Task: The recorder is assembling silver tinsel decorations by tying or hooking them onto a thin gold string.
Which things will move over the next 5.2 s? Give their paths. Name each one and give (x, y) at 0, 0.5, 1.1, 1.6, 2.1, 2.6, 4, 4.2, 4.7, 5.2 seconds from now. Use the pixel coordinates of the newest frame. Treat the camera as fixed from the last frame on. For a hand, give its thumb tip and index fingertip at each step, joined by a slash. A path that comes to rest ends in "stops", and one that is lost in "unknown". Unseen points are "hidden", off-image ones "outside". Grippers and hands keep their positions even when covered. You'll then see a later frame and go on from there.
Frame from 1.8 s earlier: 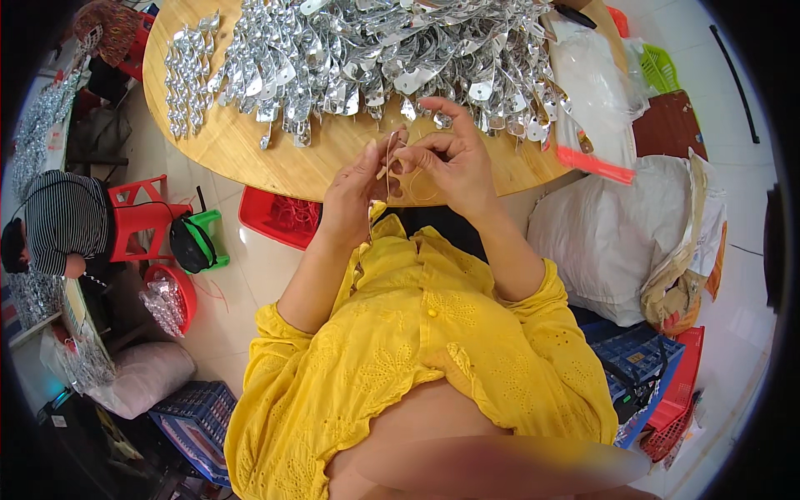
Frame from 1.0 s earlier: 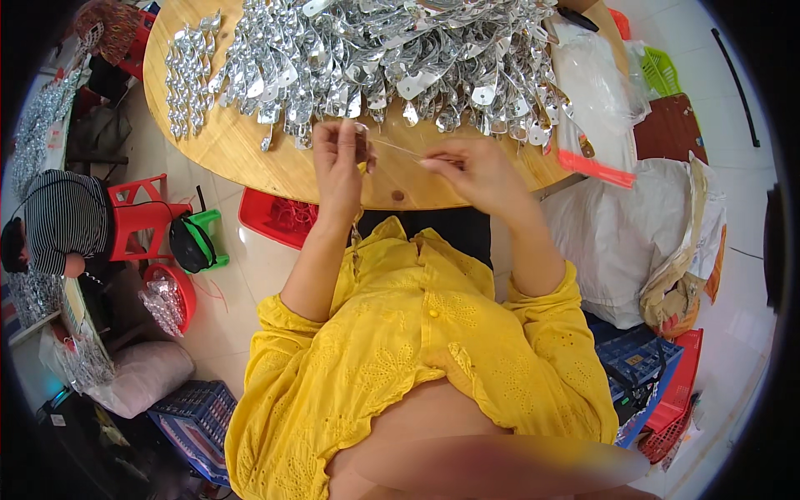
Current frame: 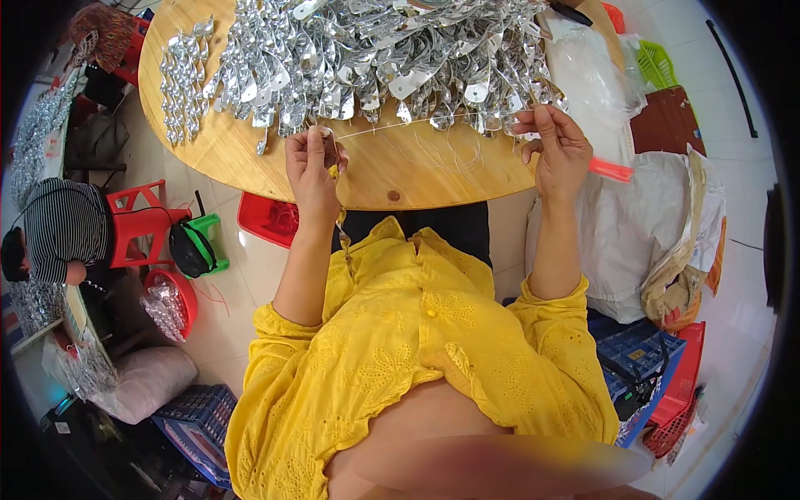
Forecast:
twisted silver spiral strip: (340, 210) (341, 209) (373, 196) (364, 222) (382, 207) (395, 194) (372, 220) (371, 216) (365, 201) (349, 216)
thin gold string: (422, 121) (424, 119) (407, 124) (427, 115) (446, 128) (452, 131) (429, 155) (426, 160) (434, 144) (421, 164)
left hand: (315, 132)/(323, 138) (317, 131)/(323, 137) (389, 114)/(392, 115) (412, 106)/(410, 112) (428, 107)/(428, 108) (437, 108)/(441, 98) (418, 156)/(419, 179) (420, 170)/(416, 190) (401, 139)/(411, 153) (350, 145)/(357, 159)
right hand: (544, 113)/(536, 107) (554, 114)/(549, 107) (435, 145)/(435, 123) (448, 114)/(447, 103) (454, 108)/(454, 98) (453, 102)/(457, 91) (442, 162)/(422, 134) (437, 176)/(419, 149) (489, 141)/(475, 137) (498, 132)/(493, 136)

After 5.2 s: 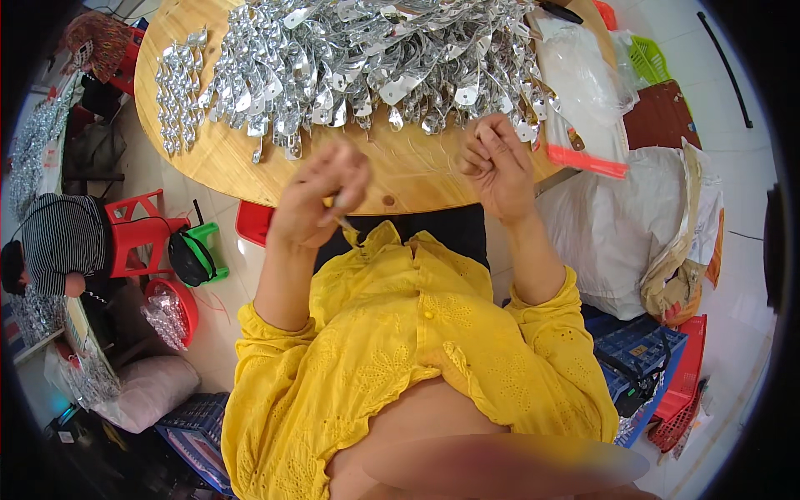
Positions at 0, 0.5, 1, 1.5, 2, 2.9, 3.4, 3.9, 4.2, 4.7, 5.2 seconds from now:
twisted silver spiral strip: (342, 222) (291, 239) (315, 243) (189, 159) (170, 104) hidden hidden hidden hidden hidden hidden
twisted silver spiral strip: hidden hidden hidden hidden hidden hidden hidden (107, 103) (256, 230) (338, 222) (366, 212)
thin gold string: (412, 169) (367, 178) (348, 183) hidden hidden hidden hidden hidden hidden hidden hidden
left hand: (341, 153)/(349, 166) (264, 162)/(266, 175) (285, 185)/(298, 166) (217, 210)/(218, 186) (165, 95)/(164, 89) outside unknown
right hand: (489, 134)/(484, 138) (446, 180)/(443, 174) (400, 188)/(394, 183) (413, 126)/(418, 94) (487, 172)/(486, 159) (517, 188)/(516, 174) (522, 200)/(520, 187) (431, 177)/(433, 170) (380, 144)/(389, 138) (393, 148)/(391, 147) (403, 163)/(406, 161)

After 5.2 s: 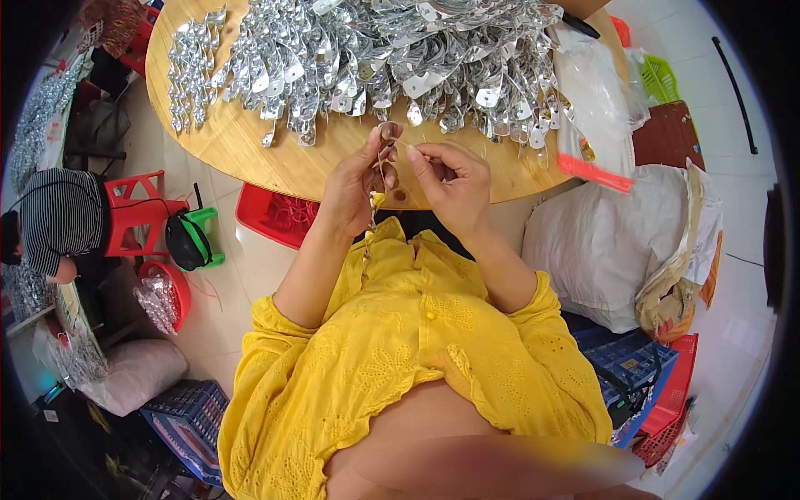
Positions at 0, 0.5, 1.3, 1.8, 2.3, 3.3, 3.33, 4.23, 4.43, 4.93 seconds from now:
twisted silver spiral strip: (375, 204) (377, 202) (380, 214) (353, 198) (348, 226) (385, 199) (385, 199) (369, 223) (330, 210) (306, 222)
thin gold string: (402, 144) (398, 141) (392, 165) (393, 129) (410, 119) (443, 133) (443, 133) (437, 130) (440, 125) (429, 136)
left hand: (373, 134)/(401, 135) (374, 137)/(399, 135) (378, 145)/(409, 147) (339, 115)/(344, 120) (368, 110)/(366, 113) (424, 107)/(429, 98) (424, 107)/(429, 98) (417, 137)/(426, 107) (430, 153)/(439, 132) (422, 146)/(433, 146)
right hand: (417, 157)/(421, 155) (414, 154)/(417, 152) (408, 162)/(435, 85) (432, 139)/(432, 134) (465, 119)/(462, 111) (443, 117)/(440, 99) (443, 117)/(440, 100) (459, 146)/(498, 139) (452, 158)/(490, 140) (455, 155)/(429, 131)

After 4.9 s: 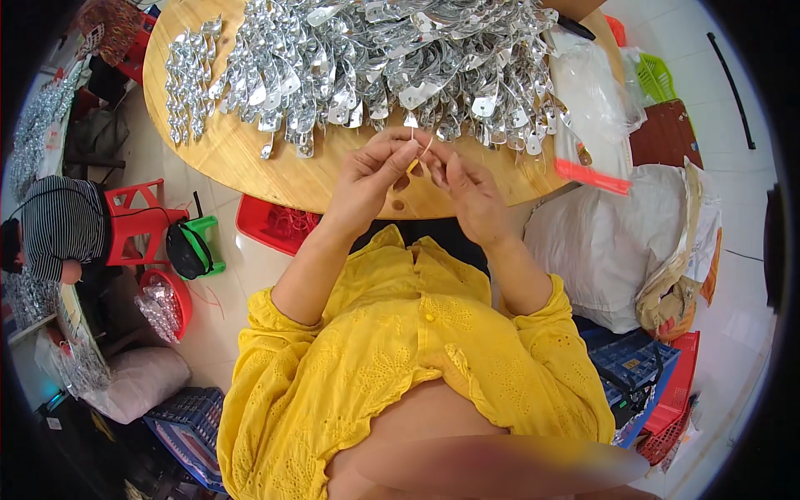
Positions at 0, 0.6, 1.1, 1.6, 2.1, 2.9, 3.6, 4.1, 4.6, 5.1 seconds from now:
twisted silver spiral strip: (306, 234) (278, 250) (382, 206) (357, 230) (321, 246) (292, 306) (135, 75) (178, 75) hidden hidden
thin gold string: (426, 147) (419, 176) (422, 177) (430, 169) (388, 192) (387, 197) hidden hidden hidden hidden
left hand: (420, 158)/(430, 157) (417, 176)/(418, 193) (407, 178)/(416, 183) (396, 179)/(409, 190) (327, 175)/(331, 196) (326, 263)/(338, 252) (152, 99)/(153, 93) (186, 74)/(183, 69) outside outside
right hand: (452, 166)/(426, 142) (437, 183)/(433, 174) (439, 179)/(432, 181) (497, 151)/(486, 142) (435, 196)/(436, 193) (443, 153)/(443, 148) (454, 174)/(451, 161) (479, 192)/(478, 183) (479, 196)/(478, 187) (488, 205)/(488, 196)

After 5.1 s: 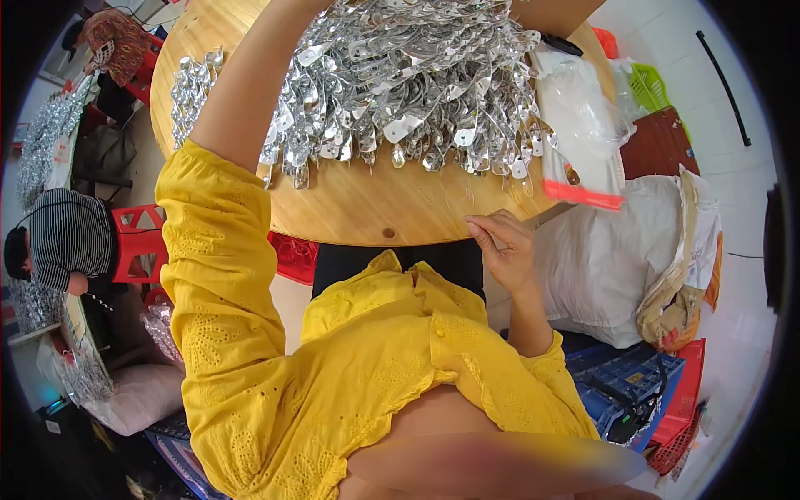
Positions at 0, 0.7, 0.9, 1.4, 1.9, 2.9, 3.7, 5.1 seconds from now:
twisted silver spiral strip: hidden (440, 206) (430, 252) (334, 244) (344, 242) (375, 237) (351, 230) (353, 249)
thin gold string: hidden hidden hidden hidden hidden (390, 186) (385, 179) (432, 150)
left hand: outside (341, 221)/(347, 209) (388, 284)/(394, 254) (344, 217)/(341, 194) (335, 186)/(361, 177) (368, 179)/(396, 175) (322, 168)/(332, 160) (362, 146)/(359, 147)
right hand: (477, 229)/(476, 220) (508, 243)/(499, 195) (460, 240)/(446, 239) (418, 211)/(419, 205) (411, 193)/(413, 185) (402, 194)/(422, 176) (440, 197)/(435, 189) (512, 148)/(505, 137)

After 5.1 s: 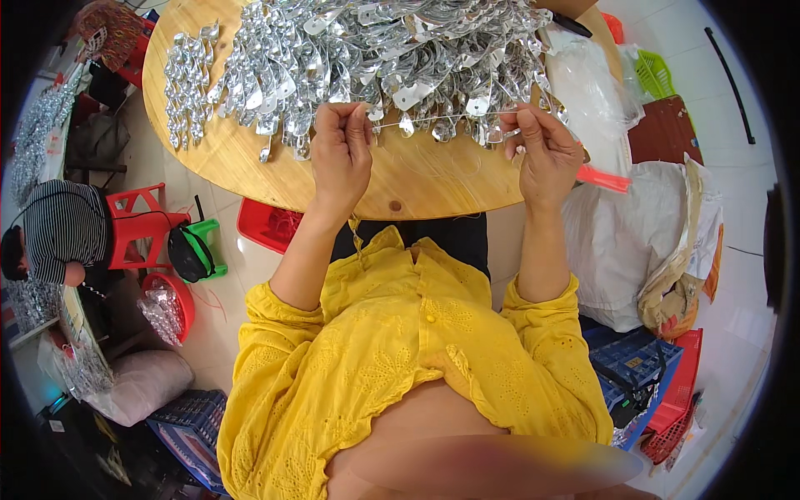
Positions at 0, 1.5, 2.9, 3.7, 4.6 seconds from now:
twisted silver spiral strip: (354, 222) (399, 197) hidden (333, 236) (324, 250)
thin gold string: (440, 119) (459, 106) (412, 158) (425, 162) (377, 180)
left hand: (364, 113)/(361, 115) (420, 131)/(436, 131) (413, 168)/(413, 184) (386, 178)/(397, 183) (341, 215)/(350, 202)
right hand: (524, 119)/(517, 108) (492, 82)/(533, 64) (428, 181)/(413, 148) (476, 153)/(461, 147) (416, 174)/(413, 170)

